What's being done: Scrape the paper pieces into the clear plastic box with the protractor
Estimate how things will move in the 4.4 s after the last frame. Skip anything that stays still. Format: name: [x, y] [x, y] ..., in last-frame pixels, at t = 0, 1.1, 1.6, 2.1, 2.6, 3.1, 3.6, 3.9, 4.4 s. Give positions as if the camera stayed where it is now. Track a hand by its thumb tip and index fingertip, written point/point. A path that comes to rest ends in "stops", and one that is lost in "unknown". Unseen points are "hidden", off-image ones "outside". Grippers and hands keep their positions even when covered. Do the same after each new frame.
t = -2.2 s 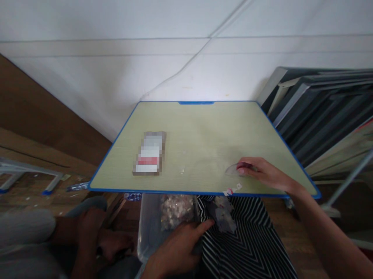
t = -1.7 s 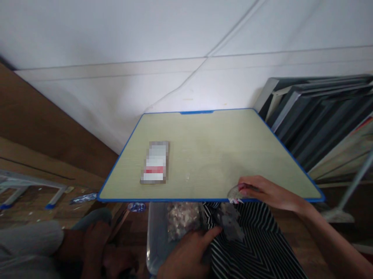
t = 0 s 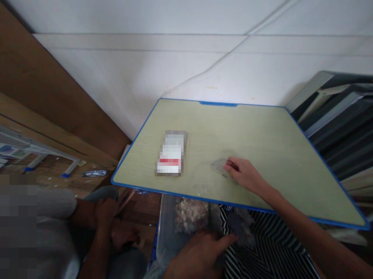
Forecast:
clear plastic protractor: [220, 166] [193, 188] [191, 194] [202, 184] [200, 194] [215, 207] [215, 195] [217, 185] [221, 189]
left hand: [216, 272]/[236, 241] [219, 272]/[238, 239] [219, 271]/[238, 238] [218, 269]/[238, 240] [220, 265]/[239, 237] [219, 266]/[241, 239] [221, 267]/[240, 238] [220, 264]/[238, 233] [196, 258]/[197, 231]
right hand: [225, 166]/[230, 172] [196, 187]/[203, 192] [195, 193]/[201, 199] [207, 183]/[211, 190] [206, 194]/[212, 202] [219, 202]/[222, 214] [220, 195]/[220, 200] [222, 180]/[220, 167] [321, 252]/[313, 235]

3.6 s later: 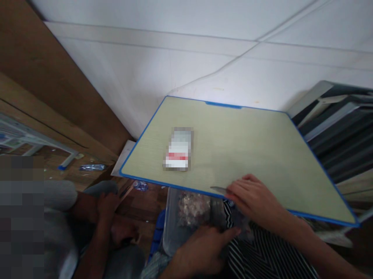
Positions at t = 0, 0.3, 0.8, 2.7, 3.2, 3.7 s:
clear plastic protractor: [220, 190] [221, 181] [225, 184] stops
clear plastic box: [191, 220] [191, 220] [193, 221] outside hidden hidden
left hand: [221, 258]/[240, 231] [221, 255]/[238, 227] [199, 249]/[201, 224] outside/[141, 229] unknown
right hand: [224, 190]/[224, 195] [226, 177]/[224, 164] [313, 245]/[306, 230] unknown

